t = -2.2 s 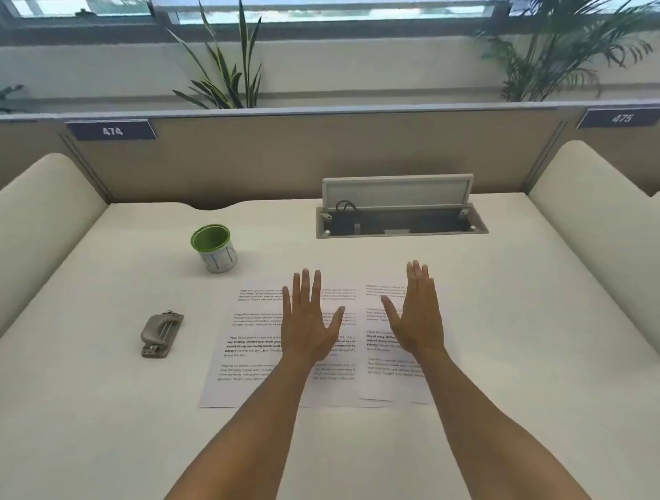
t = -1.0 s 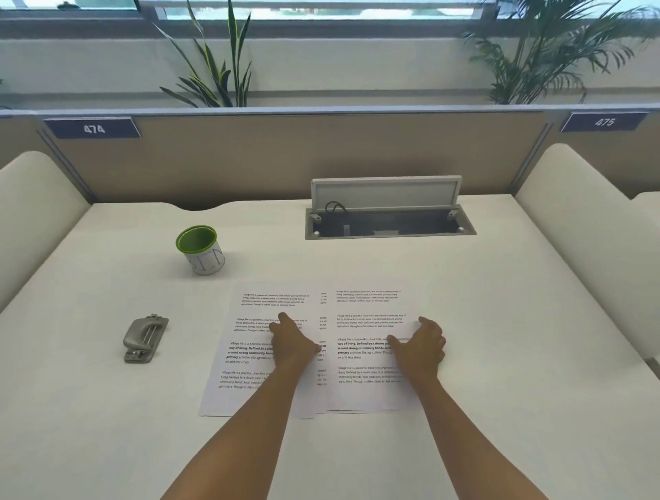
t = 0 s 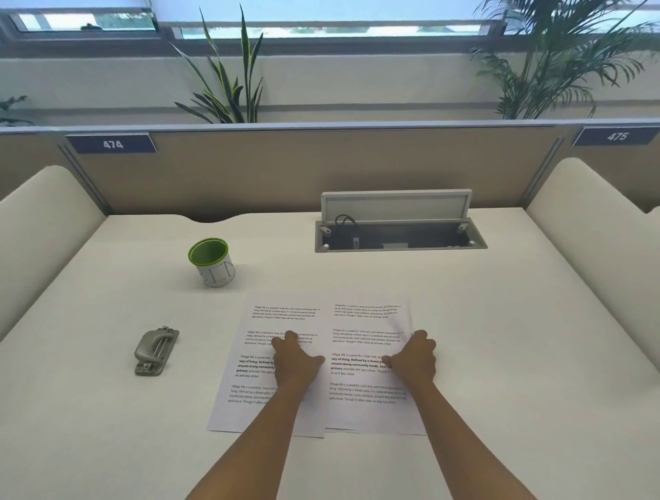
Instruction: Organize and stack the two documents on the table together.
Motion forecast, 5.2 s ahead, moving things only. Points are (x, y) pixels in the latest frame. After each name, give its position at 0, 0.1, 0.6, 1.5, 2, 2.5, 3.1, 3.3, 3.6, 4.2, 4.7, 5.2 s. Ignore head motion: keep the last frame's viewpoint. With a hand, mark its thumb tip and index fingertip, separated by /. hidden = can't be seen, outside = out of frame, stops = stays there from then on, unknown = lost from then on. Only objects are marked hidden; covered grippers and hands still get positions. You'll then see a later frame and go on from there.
printed paper sheet: (371, 361) (371, 356) (388, 339) (300, 364) (288, 366) (291, 355) (307, 367) (304, 371) (286, 370) (280, 349) (343, 363) (351, 369)
printed paper sheet: (276, 361) (277, 361) (274, 358) (245, 360) (238, 359) (237, 362) (244, 370) (243, 370) (240, 368) (234, 363) (287, 369) (299, 373)
left hand: (323, 357)/(299, 341) (324, 358)/(298, 340) (313, 354)/(284, 340) (270, 350)/(230, 353) (272, 369)/(235, 353) (254, 339)/(223, 353) (264, 366)/(230, 364) (264, 348)/(244, 359) (263, 353)/(261, 351) (271, 332)/(282, 331) (306, 345)/(302, 345) (314, 345)/(298, 336)
right hand: (381, 360)/(414, 343) (382, 360)/(414, 345) (422, 318)/(422, 324) (335, 336)/(336, 344) (301, 348)/(320, 335) (318, 343)/(321, 334) (333, 349)/(339, 342) (328, 353)/(333, 345) (314, 349)/(321, 348) (335, 313)/(327, 331) (363, 345)/(373, 335) (363, 360)/(395, 333)

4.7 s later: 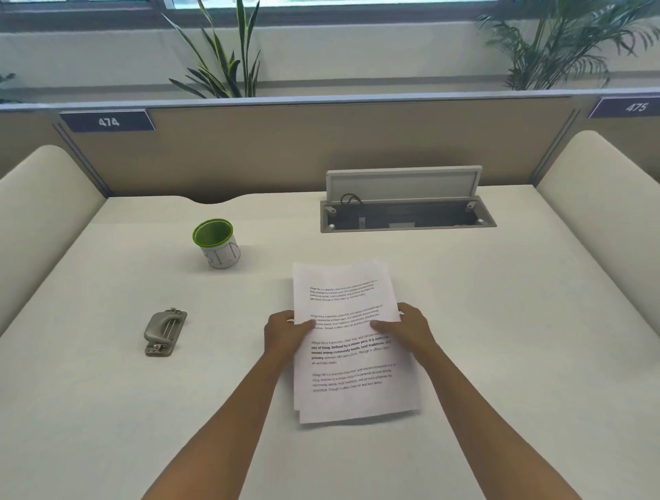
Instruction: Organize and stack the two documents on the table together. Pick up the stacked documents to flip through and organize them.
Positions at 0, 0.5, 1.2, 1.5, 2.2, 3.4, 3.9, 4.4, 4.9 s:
printed paper sheet: (353, 342) (361, 348) (365, 346) (366, 321) (366, 271) (363, 279) (365, 277) (363, 279) (337, 251)
printed paper sheet: (298, 348) (309, 353) (313, 346) hidden hidden hidden hidden hidden hidden
left hand: (315, 325)/(311, 324) (323, 325)/(307, 316) (342, 328)/(336, 323) (340, 313)/(335, 305) (345, 262)/(338, 252) (350, 261)/(338, 247) (348, 277)/(339, 265) (346, 288)/(337, 274) (333, 269)/(327, 258)
right hand: (372, 325)/(382, 315) (372, 339)/(403, 313) (378, 334)/(384, 325) (391, 310)/(393, 305) (388, 269)/(400, 253) (383, 275)/(392, 258) (380, 291)/(386, 278) (378, 298)/(381, 289) (374, 294)/(375, 284)

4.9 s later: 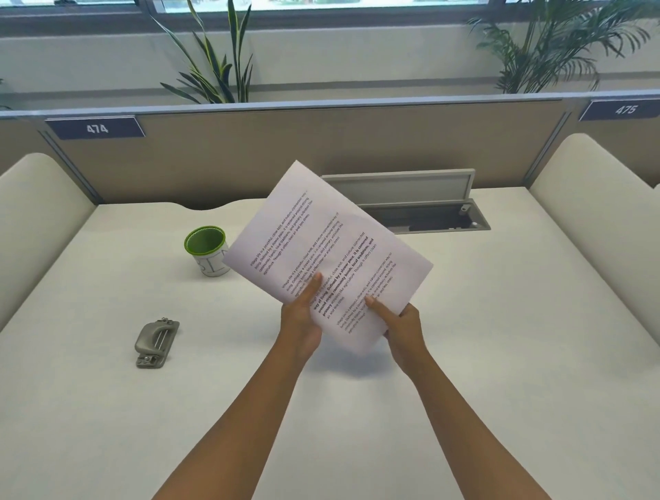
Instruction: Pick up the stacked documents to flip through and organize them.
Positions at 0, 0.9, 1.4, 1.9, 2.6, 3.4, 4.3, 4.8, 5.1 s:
printed paper sheet: (330, 258) (353, 284) (354, 297) (358, 297) (351, 266) (345, 269) (347, 279) (312, 245) (329, 269)
left hand: (326, 277)/(321, 265) (311, 297)/(303, 281) (313, 305)/(306, 290) (314, 309)/(307, 293) (329, 301)/(320, 287) (323, 285)/(321, 273) (320, 298)/(319, 293) (317, 281)/(316, 267) (321, 295)/(319, 281)
right hand: (368, 302)/(369, 290) (401, 300)/(403, 293) (398, 306)/(400, 297) (396, 314)/(398, 304) (372, 293)/(375, 279) (377, 284)/(373, 276) (376, 308)/(370, 302) (367, 305)/(368, 295) (372, 300)/(373, 289)

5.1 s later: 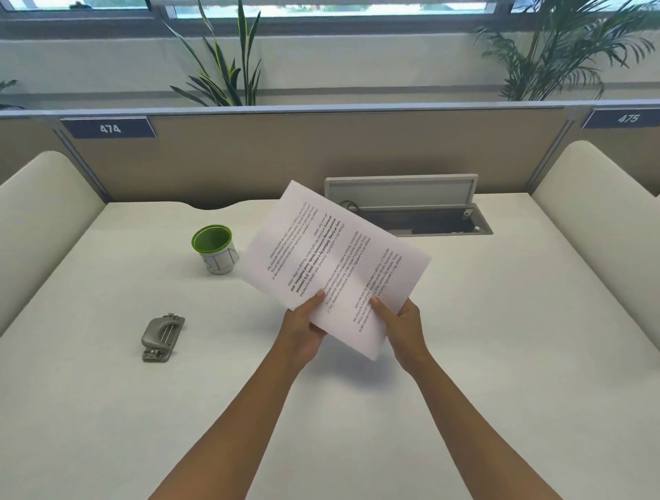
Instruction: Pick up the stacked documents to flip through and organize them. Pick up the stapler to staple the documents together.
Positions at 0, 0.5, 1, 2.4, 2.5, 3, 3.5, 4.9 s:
printed paper sheet: (333, 268) (352, 299) (349, 290) (336, 272) (339, 270) (350, 286) (352, 302) (282, 335)
gray metal hole punch: (163, 337) (163, 337) (163, 337) (163, 337) (163, 337) (163, 337) (163, 337) (212, 328)
left hand: (325, 293)/(323, 279) (282, 288)/(287, 283) (303, 291)/(298, 279) (306, 295)/(299, 285) (312, 297)/(305, 286) (331, 313)/(324, 305) (267, 301)/(262, 296) (212, 323)/(209, 316)
right hand: (374, 300)/(375, 289) (402, 311)/(400, 304) (402, 305)/(400, 298) (400, 310)/(401, 298) (387, 307)/(396, 294) (376, 293)/(380, 284) (377, 305)/(381, 293) (307, 323)/(307, 313)

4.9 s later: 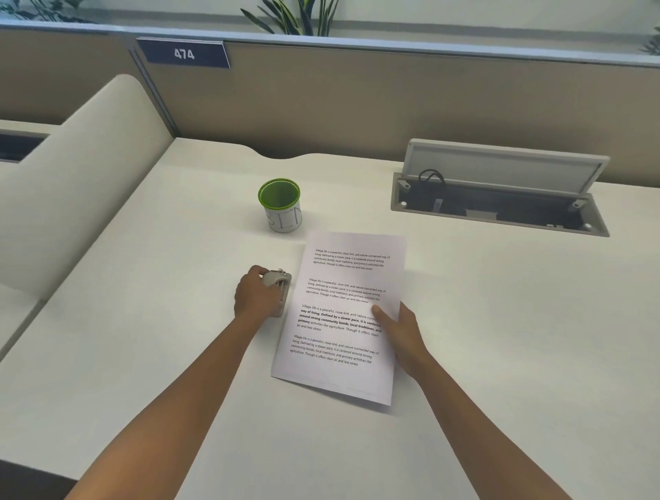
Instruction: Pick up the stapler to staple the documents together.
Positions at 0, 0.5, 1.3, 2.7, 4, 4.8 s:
printed paper sheet: (342, 312) (336, 313) (328, 311) stops
left hand: (272, 285)/(269, 277) (278, 288)/(276, 276) (284, 291)/(279, 276) (287, 275)/(282, 277) (300, 258)/(298, 248) (297, 275)/(305, 248)
right hand: (373, 306)/(372, 294) (365, 305)/(365, 294) (358, 303)/(358, 293) stops

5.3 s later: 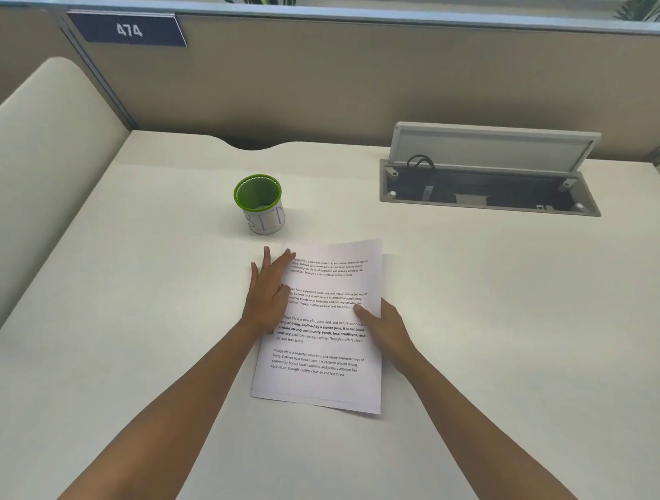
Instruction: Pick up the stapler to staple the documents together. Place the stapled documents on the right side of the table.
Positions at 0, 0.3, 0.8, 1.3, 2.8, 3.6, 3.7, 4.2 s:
printed paper sheet: (323, 322) (323, 321) (322, 322) (322, 321) (466, 282) (491, 301) (501, 304) (558, 308)
left hand: (279, 289)/(292, 254) (279, 290)/(296, 261) (292, 285)/(293, 255) (285, 297)/(257, 286) (441, 289)/(437, 268) (478, 306)/(472, 289) (487, 307)/(480, 291) (541, 305)/(535, 295)
right hand: (358, 306)/(354, 298) (358, 305)/(355, 297) (356, 306)/(354, 298) (357, 306)/(355, 297) (511, 293)/(498, 285) (540, 308)/(526, 299) (547, 310)/(535, 297) (600, 308)/(592, 300)

